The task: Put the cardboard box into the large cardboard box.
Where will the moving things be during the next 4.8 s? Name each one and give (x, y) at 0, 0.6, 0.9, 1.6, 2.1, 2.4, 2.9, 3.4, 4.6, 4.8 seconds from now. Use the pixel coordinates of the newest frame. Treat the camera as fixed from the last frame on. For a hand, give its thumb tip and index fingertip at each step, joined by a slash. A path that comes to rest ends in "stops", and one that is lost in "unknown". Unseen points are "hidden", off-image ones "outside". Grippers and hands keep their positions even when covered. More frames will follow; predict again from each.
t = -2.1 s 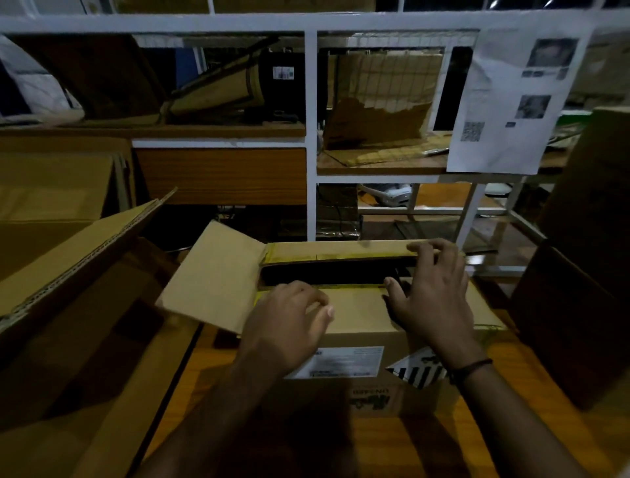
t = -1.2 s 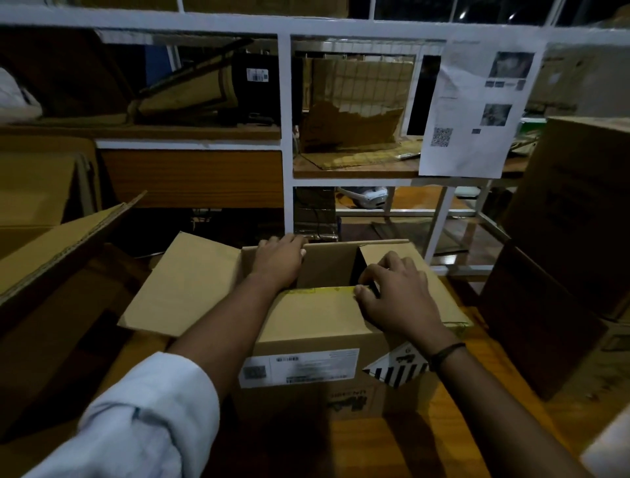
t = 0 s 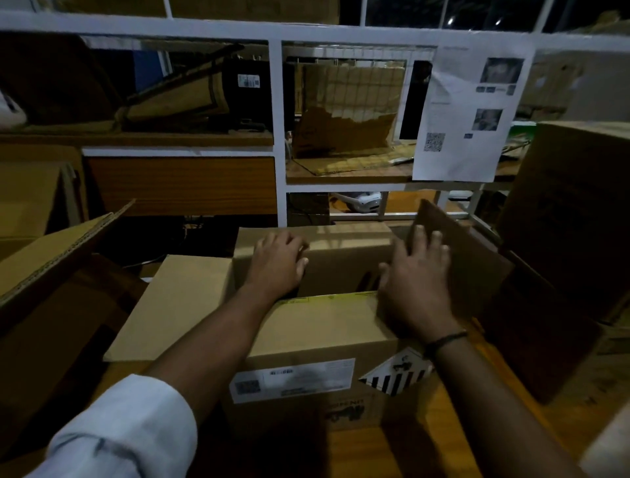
cardboard box with UN3480 hazard label: (325, 325) (331, 329) (335, 329) (325, 308) (327, 306) (333, 306) (350, 326) (381, 340) (322, 405) (309, 417)
left hand: (306, 256)/(305, 239) (339, 279)/(331, 290) (345, 295)/(322, 289) (337, 349)/(321, 312) (336, 335)/(318, 325) (334, 336)/(315, 325) (294, 357)/(286, 330) (429, 450)/(392, 411) (238, 395)/(228, 434) (198, 339)/(182, 381)
right hand: (383, 266)/(395, 240) (422, 284)/(422, 293) (406, 250)/(408, 237) (337, 333)/(341, 319) (340, 327)/(355, 327) (358, 325)/(374, 328) (452, 363)/(426, 356) (398, 438)/(383, 411) (371, 427)/(358, 418) (365, 476)/(378, 449)

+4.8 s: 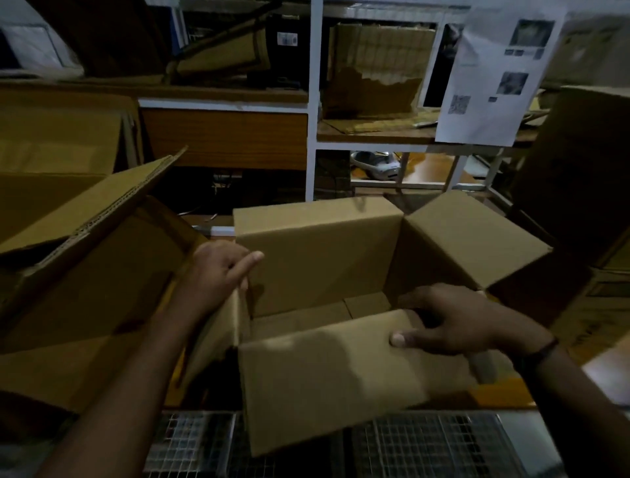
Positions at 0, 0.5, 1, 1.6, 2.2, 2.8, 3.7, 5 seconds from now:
cardboard box with UN3480 hazard label: (345, 306) (322, 272) (326, 270) (338, 284) (332, 277) (322, 263) (337, 273) (355, 259)
left hand: (257, 248)/(244, 281) (317, 284)/(318, 269) (313, 284)/(311, 276) (291, 244)/(287, 262) (302, 319)/(298, 311) (298, 276)/(316, 269) (334, 332)/(294, 322) (297, 286)/(275, 248)
right hand: (388, 337)/(396, 329) (327, 291)/(351, 287) (377, 287)/(390, 292) (407, 293)/(410, 308) (354, 306)/(366, 315) (352, 278)/(348, 289) (367, 277)/(377, 280) (395, 233)/(413, 200)

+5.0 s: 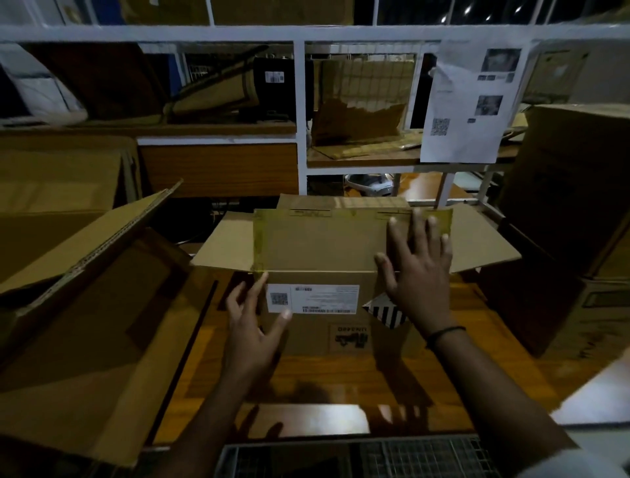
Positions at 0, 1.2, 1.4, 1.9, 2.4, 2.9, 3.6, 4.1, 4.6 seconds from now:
cardboard box with UN3480 hazard label: (345, 281) (348, 275) (347, 244) (309, 101) (110, 14) outside outside outside outside
left hand: (288, 311)/(266, 274) (299, 309)/(277, 247) (288, 277)/(268, 209) (230, 155)/(179, 32) (2, 93)/outside outside outside outside outside
right hand: (382, 254)/(398, 221) (391, 286)/(415, 239) (388, 266)/(417, 212) (372, 133)/(417, 52) (214, 72)/outside outside outside outside outside

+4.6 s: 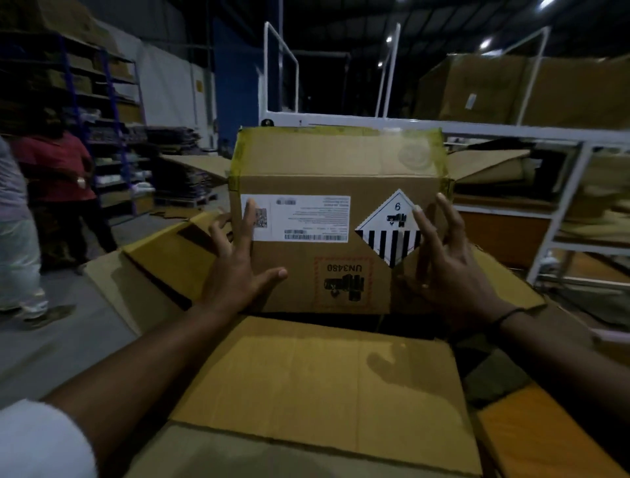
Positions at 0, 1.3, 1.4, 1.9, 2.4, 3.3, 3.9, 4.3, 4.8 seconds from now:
cardboard box with UN3480 hazard label: (337, 232) (329, 286) (330, 289) (331, 297) (332, 296) (328, 292) (330, 290) (325, 286) (321, 263)
left hand: (286, 271)/(250, 203) (214, 202)/(258, 248) (221, 207)/(259, 264) (275, 317)/(278, 293) (277, 316)/(268, 289) (290, 338)/(284, 292) (263, 306)/(236, 278) (278, 306)/(247, 270) (392, 266)/(363, 235)
right hand: (404, 280)/(418, 210) (400, 249)/(416, 279) (394, 266)/(406, 283) (356, 323)/(349, 302) (341, 321)/(354, 309) (319, 350)/(321, 307) (381, 310)/(416, 285) (379, 309)/(408, 287) (416, 268)/(440, 240)

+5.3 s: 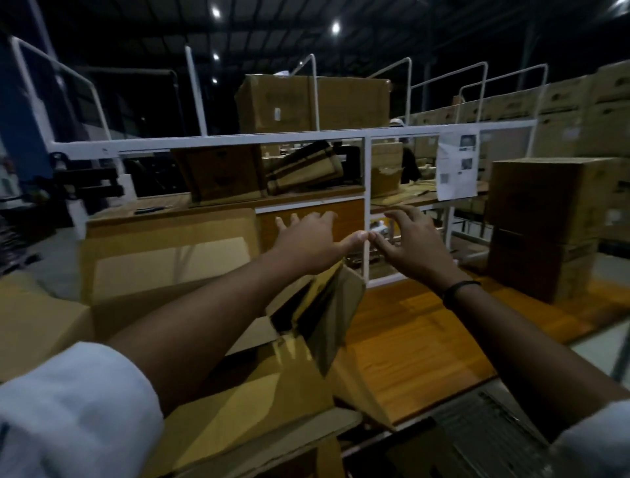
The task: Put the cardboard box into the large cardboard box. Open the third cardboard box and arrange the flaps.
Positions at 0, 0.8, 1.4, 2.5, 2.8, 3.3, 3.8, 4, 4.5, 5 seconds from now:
Dabur Amla cardboard box: (551, 199) (551, 199) (551, 199) (569, 186) (566, 183) (534, 184) (473, 206) (471, 206) (449, 270) (464, 264)
left hand: (365, 234)/(333, 217) (507, 245)/(472, 231) (533, 255)/(515, 248) (544, 221)/(531, 227) (549, 221)/(538, 234) (518, 222)/(506, 229) (463, 231)/(449, 233) (487, 219)/(463, 212) (493, 235)/(461, 224) (489, 269)/(479, 247)
right hand: (370, 234)/(385, 214) (511, 242)/(519, 227) (565, 251)/(575, 237) (594, 185)/(604, 165) (624, 188)/(629, 172) (600, 182)/(602, 166) (528, 210)/(528, 206) (512, 232)/(514, 229) (486, 287)/(482, 290) (476, 241)/(470, 239)

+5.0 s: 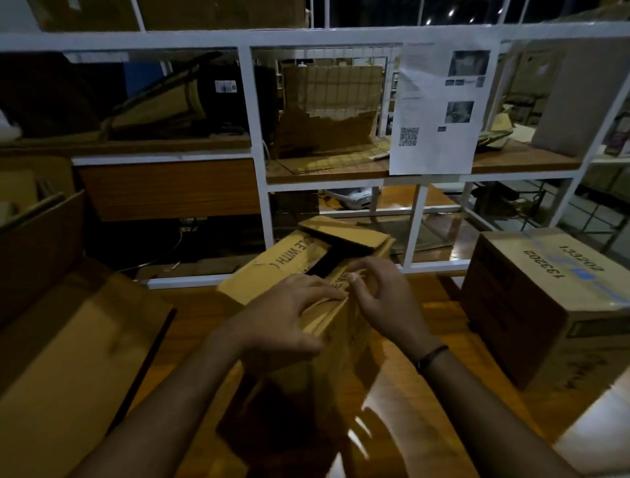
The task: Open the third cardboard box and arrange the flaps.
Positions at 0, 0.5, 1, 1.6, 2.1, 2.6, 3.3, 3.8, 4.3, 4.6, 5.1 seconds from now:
Dabur Amla cardboard box: (307, 315) (314, 312) (309, 304) (316, 301) (314, 305) (311, 302) (307, 308) (308, 300) (312, 299) (321, 294) (327, 291)
left hand: (330, 343)/(346, 290) (325, 293)/(326, 276) (340, 300)/(337, 268) (335, 301)/(309, 254) (283, 281)/(238, 268) (282, 273)/(256, 256) (281, 280)/(265, 264) (277, 263)/(260, 245) (275, 263)/(270, 272) (288, 312)/(279, 282) (284, 313)/(275, 290)
right hand: (351, 276)/(348, 268) (327, 280)/(333, 253) (366, 266)/(381, 258) (334, 268)/(336, 280) (335, 267)/(335, 276) (325, 269)/(329, 240) (296, 257)/(312, 226) (305, 249)/(319, 254) (304, 290)/(328, 293) (336, 307)/(340, 285) (338, 304)/(343, 287)

